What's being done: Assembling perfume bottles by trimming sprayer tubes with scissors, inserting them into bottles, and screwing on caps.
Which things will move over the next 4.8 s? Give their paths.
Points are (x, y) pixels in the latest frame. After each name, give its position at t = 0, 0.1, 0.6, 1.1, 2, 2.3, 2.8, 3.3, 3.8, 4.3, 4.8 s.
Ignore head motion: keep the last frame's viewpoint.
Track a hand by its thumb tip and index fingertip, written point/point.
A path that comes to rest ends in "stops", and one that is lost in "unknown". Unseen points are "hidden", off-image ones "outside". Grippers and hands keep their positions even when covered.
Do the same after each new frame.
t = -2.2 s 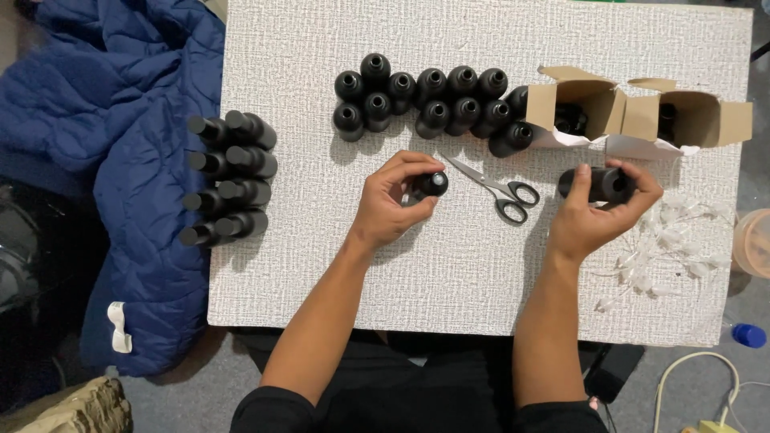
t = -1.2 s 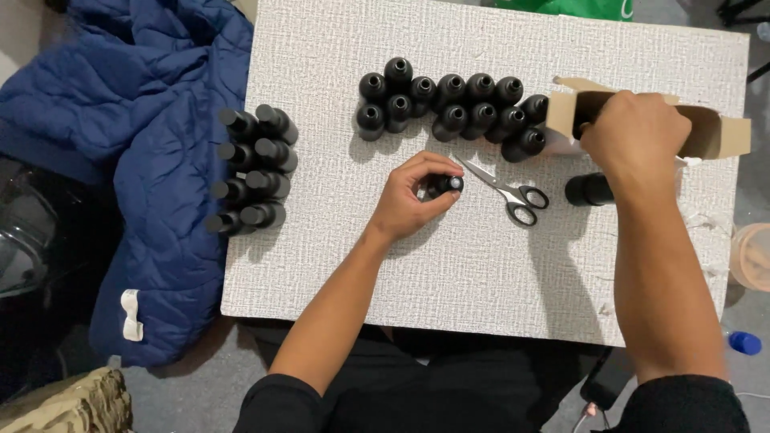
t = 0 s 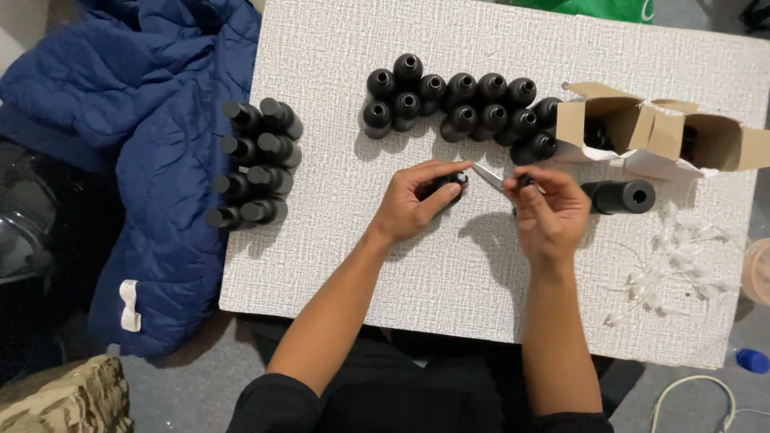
black perfume bottle: (442, 188) (446, 189) (452, 200) (447, 199) (448, 198) (447, 198) (448, 196) (448, 202) (460, 200) stops
small black spray nozzle: (526, 182) (517, 184) (488, 189) (477, 192) (477, 190) (476, 190) (473, 186) (470, 177) (481, 174) (506, 177) (502, 177)
left hand: (461, 188)/(471, 167) (461, 191)/(467, 163) (460, 191)/(472, 186) (461, 195)/(468, 189) (464, 196)/(472, 184) (465, 195)/(473, 185) (464, 188)/(478, 178) (453, 187)/(483, 168) (469, 193)/(479, 169) (477, 204)/(477, 174) (482, 205)/(480, 174)
right hand: (529, 186)/(535, 173) (520, 191)/(527, 180) (487, 195)/(498, 200) (475, 198)/(486, 199) (477, 196)/(486, 190) (475, 197)/(483, 193) (475, 194)/(481, 185) (428, 229)/(476, 172) (446, 218)/(483, 165) (511, 183)/(513, 170) (508, 180)/(509, 173)

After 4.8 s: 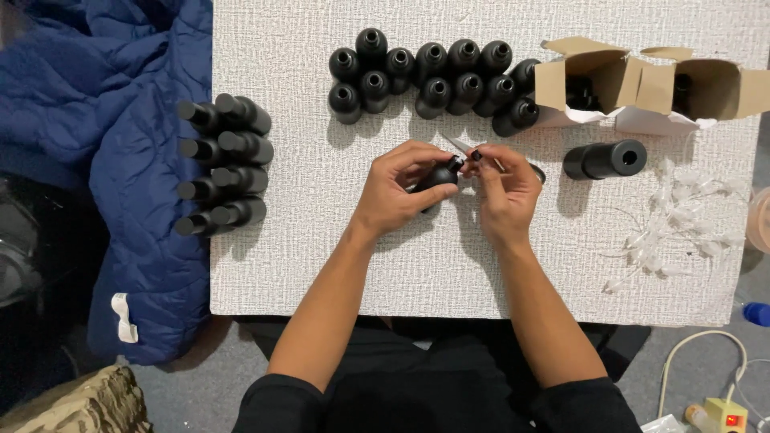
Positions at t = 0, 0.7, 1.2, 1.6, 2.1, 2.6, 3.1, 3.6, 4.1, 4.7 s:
black perfume bottle: (436, 182) (436, 175) (421, 169) (419, 171) (420, 172) (428, 175) (435, 188) stops
small black spray nozzle: (476, 155) (470, 159) (466, 161) (465, 162) (462, 163) (462, 150) (449, 158) stops
left hand: (457, 189)/(452, 155) (465, 196)/(447, 145) (454, 187)/(437, 153) (451, 185)/(435, 156) (449, 184)/(433, 154) (444, 181)/(440, 146) (459, 199)/(456, 145) (455, 201)/(448, 160) (454, 202)/(449, 158) (454, 201)/(445, 145)
right hand: (484, 158)/(484, 150) (464, 173)/(467, 154) (473, 165)/(473, 154) (467, 166)/(475, 161) (462, 168)/(468, 166) (413, 207)/(464, 141) (413, 214)/(449, 151) (415, 218)/(451, 158) (414, 213)/(451, 155) (416, 210)/(453, 153)

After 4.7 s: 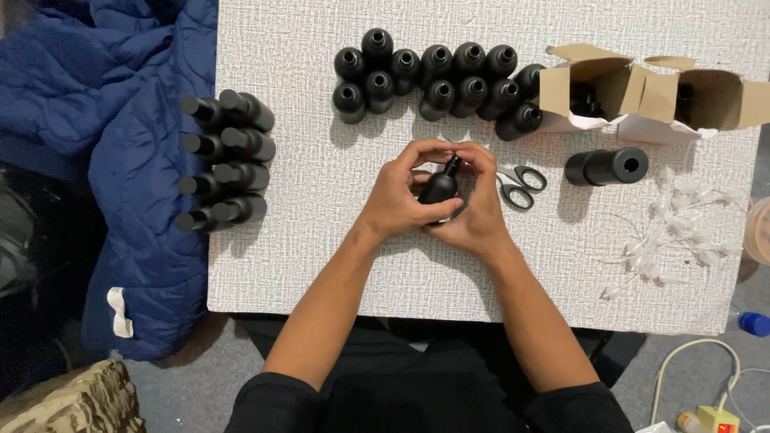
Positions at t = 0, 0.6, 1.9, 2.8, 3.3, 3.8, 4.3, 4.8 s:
black perfume bottle: (439, 189) (436, 190) (425, 181) (426, 179) (427, 181) (427, 184) (427, 183) (439, 176)
left hand: (458, 202)/(450, 146) (459, 199)/(445, 165) (441, 185)/(446, 160) (446, 181)/(428, 164) (448, 181)/(431, 166) (450, 184)/(431, 169) (450, 183)/(432, 170) (450, 182)/(443, 145)
right hand: (418, 211)/(458, 155) (415, 211)/(448, 149) (416, 211)/(449, 147) (411, 200)/(446, 153) (416, 198)/(446, 154) (408, 198)/(442, 156) (411, 198)/(441, 156) (418, 196)/(469, 137)

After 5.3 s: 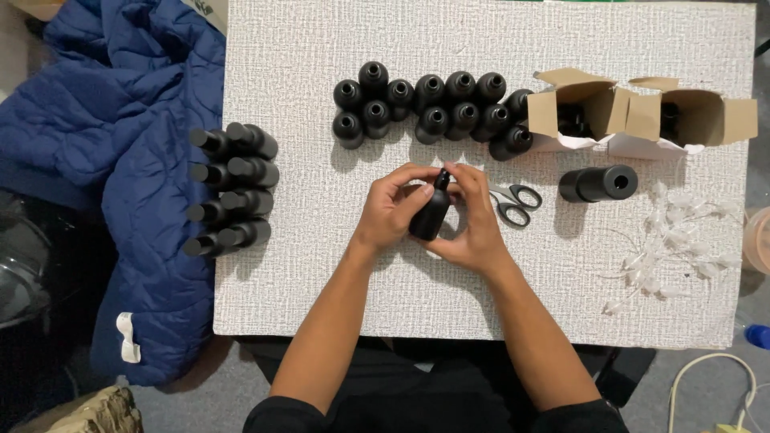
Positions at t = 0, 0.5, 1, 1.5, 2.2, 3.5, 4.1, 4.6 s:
left hand: (434, 185)/(442, 172) (436, 191)/(438, 180) (437, 189)/(436, 174) (432, 181)/(440, 171) (436, 181)/(442, 189) (427, 181)/(442, 171) (428, 186)/(431, 156) (430, 186)/(435, 158)
right hand: (413, 232)/(444, 163) (418, 236)/(437, 167) (419, 229)/(434, 163) (410, 231)/(432, 163) (399, 248)/(426, 170) (402, 240)/(432, 163) (404, 241)/(430, 175) (406, 240)/(430, 176)

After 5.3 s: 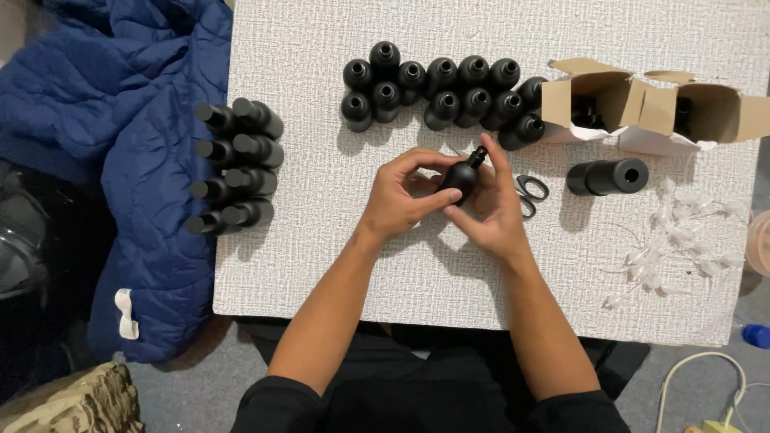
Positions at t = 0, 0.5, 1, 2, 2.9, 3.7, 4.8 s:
black perfume bottle: (458, 183) (487, 204) (489, 214) (492, 212) (491, 211) (489, 210) (408, 171)
small black spray nozzle: (480, 153) (507, 174) (505, 189) (506, 186) (505, 191) (507, 183) (412, 140)
left hand: (464, 194)/(457, 160) (433, 163)/(440, 158) (436, 166)/(442, 158) (439, 166)/(445, 157) (439, 167)/(443, 158) (438, 169)/(442, 159) (418, 185)/(422, 151)
right hand: (444, 207)/(488, 134) (547, 174)/(476, 196) (517, 173)/(482, 217) (519, 172)/(483, 216) (514, 175)/(482, 216) (524, 171)/(477, 209) (708, 116)/(711, 106)

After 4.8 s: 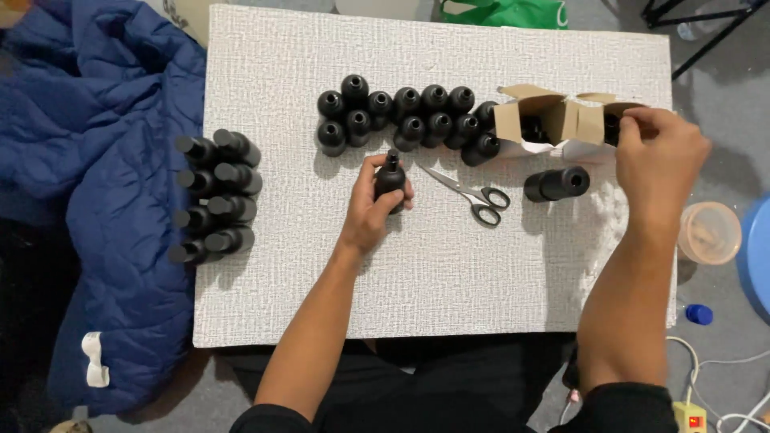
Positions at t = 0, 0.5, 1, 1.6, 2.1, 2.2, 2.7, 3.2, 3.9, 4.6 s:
black perfume bottle: (390, 183) (388, 196) (392, 188) (407, 196) (406, 198) (407, 199) (403, 196) stops
small black spray nozzle: (392, 155) (392, 163) (398, 159) (426, 168) (430, 174) (432, 176) (429, 173) (430, 181) hidden hidden
black bottle cap: hidden hidden (533, 139) (439, 177) (446, 179) (450, 178) (448, 177) (438, 175) (443, 174) (437, 176)
left hand: (400, 195)/(402, 165) (390, 182)/(404, 179) (402, 180)/(412, 166) (410, 185)/(421, 162) (424, 202)/(423, 168) (425, 203)/(424, 170) (427, 204)/(423, 169) (412, 193)/(420, 175) (425, 202)/(422, 176) (421, 200)/(419, 174)
right hand: (631, 124)/(632, 116) (613, 125)/(615, 117) (525, 148)/(552, 131) (448, 182)/(443, 162) (463, 170)/(458, 169) (467, 169)/(458, 172) (466, 167)/(456, 171) (454, 175)/(456, 172) (453, 181)/(456, 166) (446, 184)/(451, 165)

